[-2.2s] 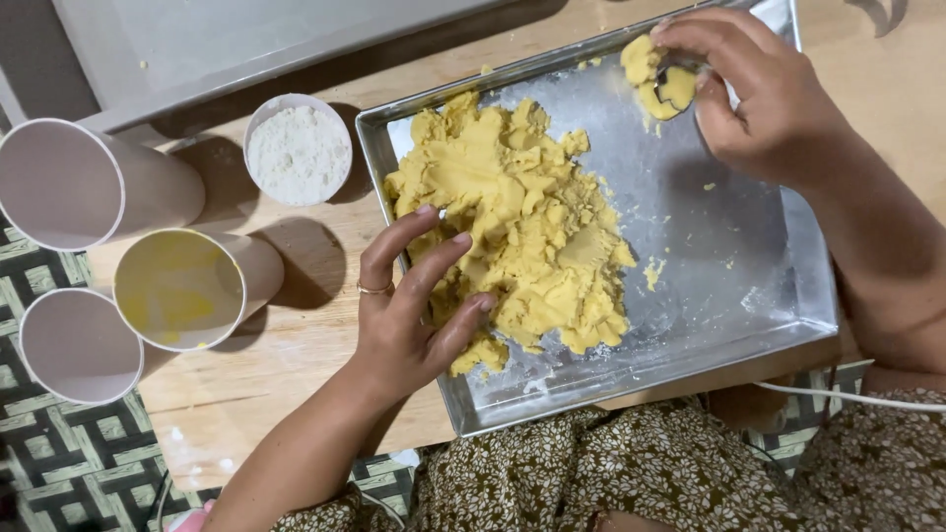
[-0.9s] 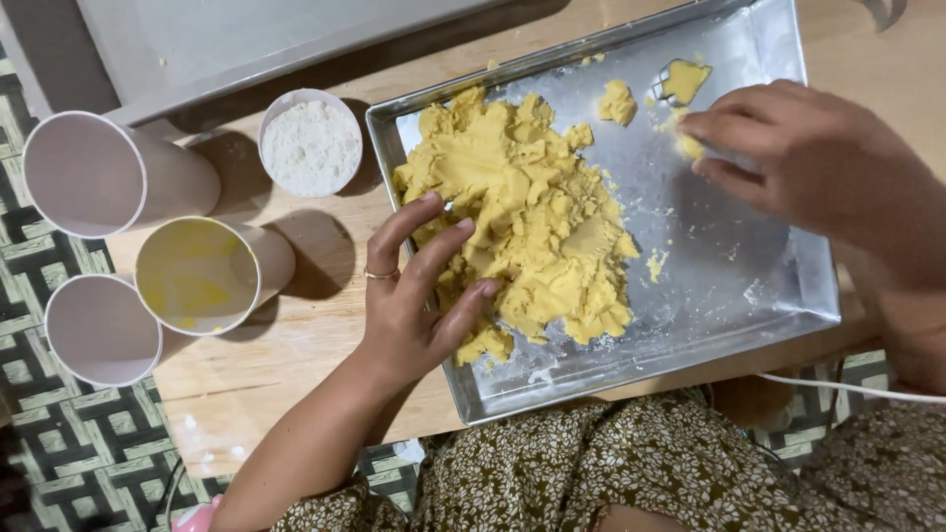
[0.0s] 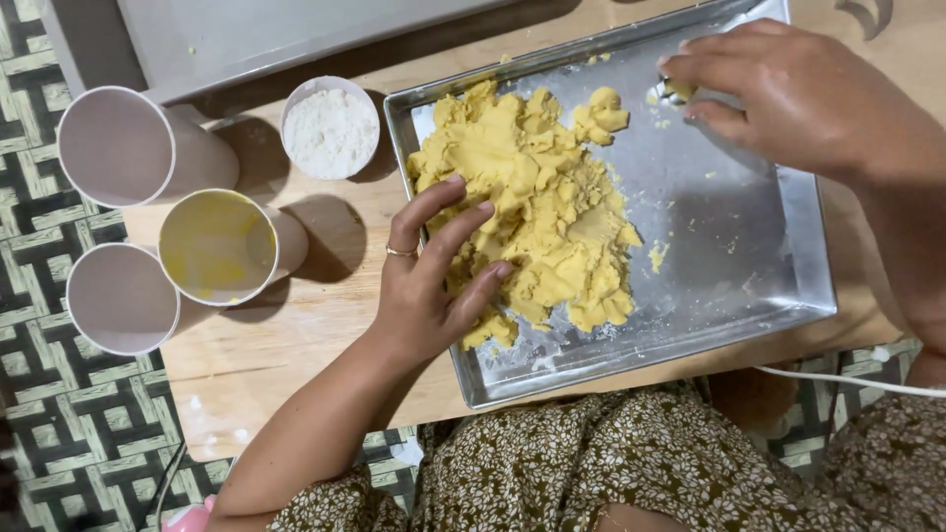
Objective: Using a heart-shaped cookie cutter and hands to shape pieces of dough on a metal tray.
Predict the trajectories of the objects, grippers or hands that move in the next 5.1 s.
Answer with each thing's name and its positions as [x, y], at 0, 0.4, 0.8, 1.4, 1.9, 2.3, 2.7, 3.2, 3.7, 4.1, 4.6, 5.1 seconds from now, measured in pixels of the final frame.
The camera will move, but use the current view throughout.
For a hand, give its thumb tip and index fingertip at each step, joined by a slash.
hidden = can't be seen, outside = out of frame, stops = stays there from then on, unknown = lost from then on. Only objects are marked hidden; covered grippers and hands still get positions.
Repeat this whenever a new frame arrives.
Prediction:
heart-shaped metal cookie cutter: [673, 92] [665, 103] [664, 102] [688, 148] [693, 199] [662, 188] [638, 190] hidden hidden hidden hidden hidden
heart-shaped yellow dough piece: [681, 90] [678, 99] [676, 105] [693, 148] [676, 168] [655, 192] [644, 189] hidden hidden hidden hidden hidden
left hand: [506, 261]/[486, 208] [419, 259]/[453, 180] [418, 259]/[448, 178] [422, 258]/[440, 175] [486, 234]/[477, 182] [692, 259]/[670, 155] [651, 222]/[642, 152] [650, 217]/[653, 170] [661, 210]/[667, 168] [659, 201]/[682, 174] [661, 200]/[684, 166] [665, 193]/[688, 165]
right hand: [689, 108]/[662, 68] [677, 114]/[657, 83] [683, 114]/[660, 86] [695, 168]/[679, 132] [713, 233]/[688, 182] [682, 197]/[658, 144] [671, 183]/[656, 144] [649, 193]/[645, 151] [649, 187]/[637, 157] [654, 188]/[629, 155] [633, 203]/[622, 151] [655, 187]/[636, 148]

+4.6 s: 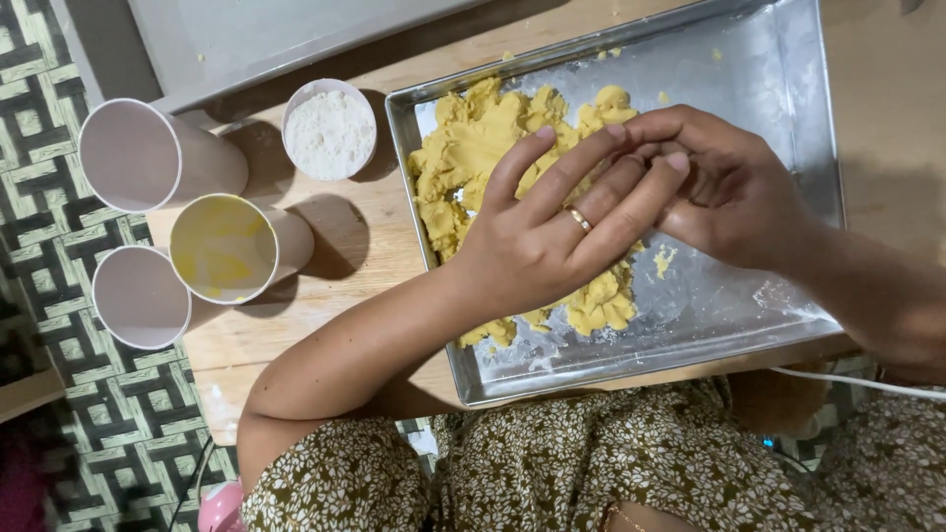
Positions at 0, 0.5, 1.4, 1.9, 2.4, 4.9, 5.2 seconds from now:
heart-shaped metal cookie cutter: hidden hidden hidden hidden hidden [606, 163] [590, 146]
left hand: [651, 200]/[675, 165] [658, 192]/[679, 163] [656, 215]/[677, 178] [645, 207]/[673, 169] [652, 217]/[680, 175] [618, 195]/[595, 121] [609, 181]/[553, 52]
right hand: [633, 200]/[620, 146] [656, 183]/[635, 142] [635, 197]/[606, 153] [632, 209]/[610, 152] [630, 215]/[611, 154] unknown

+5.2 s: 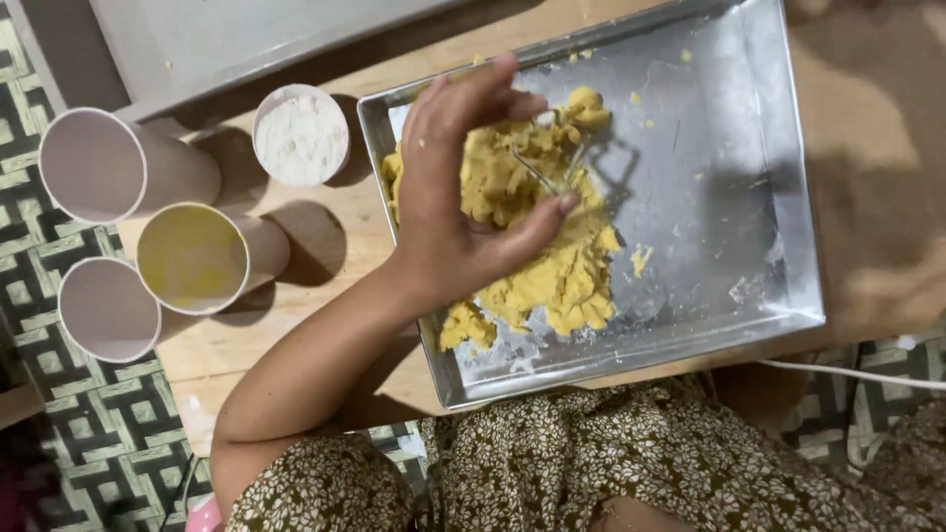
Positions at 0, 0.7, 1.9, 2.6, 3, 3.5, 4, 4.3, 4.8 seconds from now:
heart-shaped metal cookie cutter: [548, 160] [494, 257] [462, 229] stops
rounded lump of yellow dough: [584, 109] [603, 103] [675, 67] [658, 78] [664, 69] [642, 95] [623, 118] [612, 131] [571, 61]
left hand: [570, 192]/[505, 69] [516, 286]/[465, 217] [482, 251]/[426, 192] stops
right hand: [708, 67]/[668, 9] [602, 112]/[586, 84] [722, 1]/[651, 34] [637, 105]/[631, 70] [666, 101]/[643, 27] [661, 146]/[627, 132] [594, 183]/[558, 181] [630, 148]/[597, 118] [590, 105]/[565, 70]

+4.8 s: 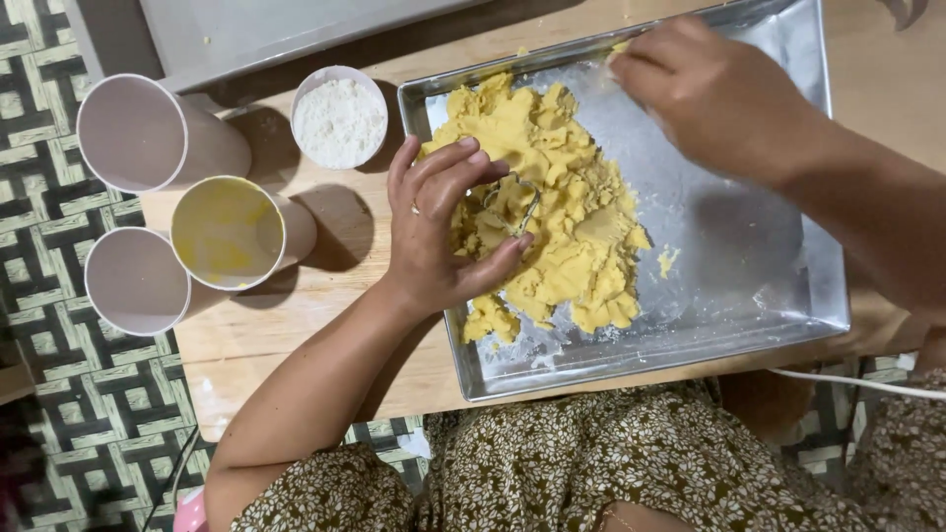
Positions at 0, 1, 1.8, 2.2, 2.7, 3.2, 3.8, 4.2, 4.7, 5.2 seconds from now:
rounded lump of yellow dough: [619, 53] [618, 61] [630, 163] [630, 163] [630, 163] [623, 167] [650, 143] [706, 111] [640, 223] [666, 194]
right hand: [636, 98]/[612, 62] [661, 79]/[626, 62] [709, 136]/[687, 118] [724, 134]/[716, 108] [708, 163]/[704, 123] [642, 176]/[628, 163] [660, 164]/[633, 130] [688, 127]/[666, 112] [652, 246]/[617, 212] [637, 243]/[612, 218]

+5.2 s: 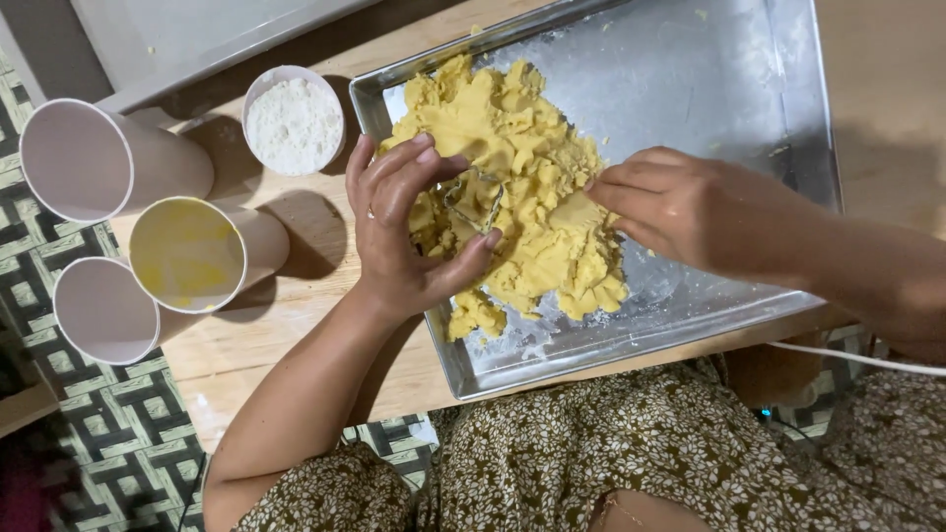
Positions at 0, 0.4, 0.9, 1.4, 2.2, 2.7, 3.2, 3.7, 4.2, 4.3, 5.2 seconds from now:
rounded lump of yellow dough: [643, 171] [666, 140] [674, 126] [644, 217] [647, 183] [691, 129] [645, 163] [699, 207] [666, 170] [689, 151] [663, 136]
right hand: [618, 226]/[589, 201] [679, 152]/[630, 128] [671, 127]/[641, 113] [637, 234]/[588, 212] [645, 178]/[599, 183] [672, 156]/[638, 143] [651, 168]/[592, 142] [640, 197]/[619, 211] [653, 151]/[627, 146] [679, 117]/[637, 148] [662, 145]/[632, 129]

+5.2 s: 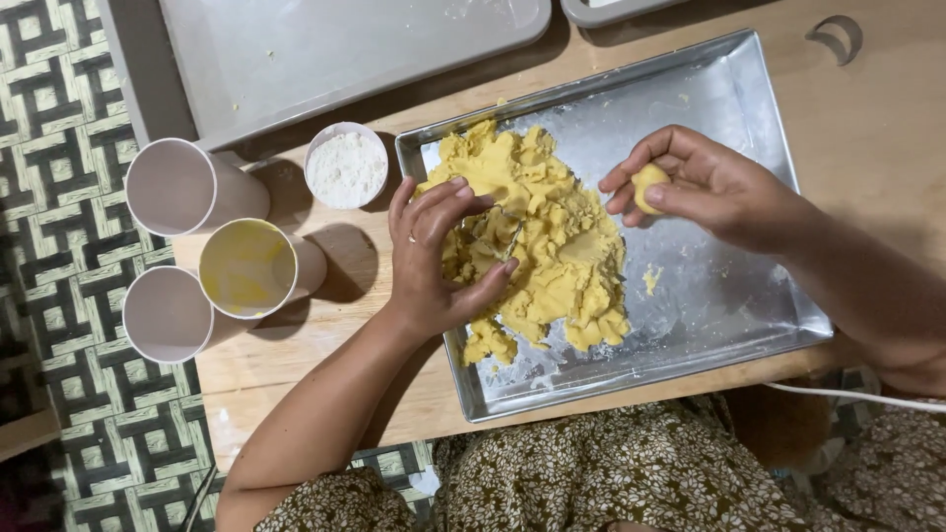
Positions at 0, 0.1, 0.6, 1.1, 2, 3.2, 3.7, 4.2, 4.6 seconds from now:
rounded lump of yellow dough: [650, 188] [653, 189] [668, 190] [683, 191] [651, 198] [672, 134] [684, 122] [656, 141] [656, 141]
right hand: [649, 195]/[624, 182] [646, 188]/[621, 181] [663, 174]/[684, 229] [645, 205]/[612, 185] [647, 188]/[608, 196] [675, 146]/[646, 105] [686, 127]/[669, 109] [696, 109]/[665, 89] [658, 198]/[657, 117]

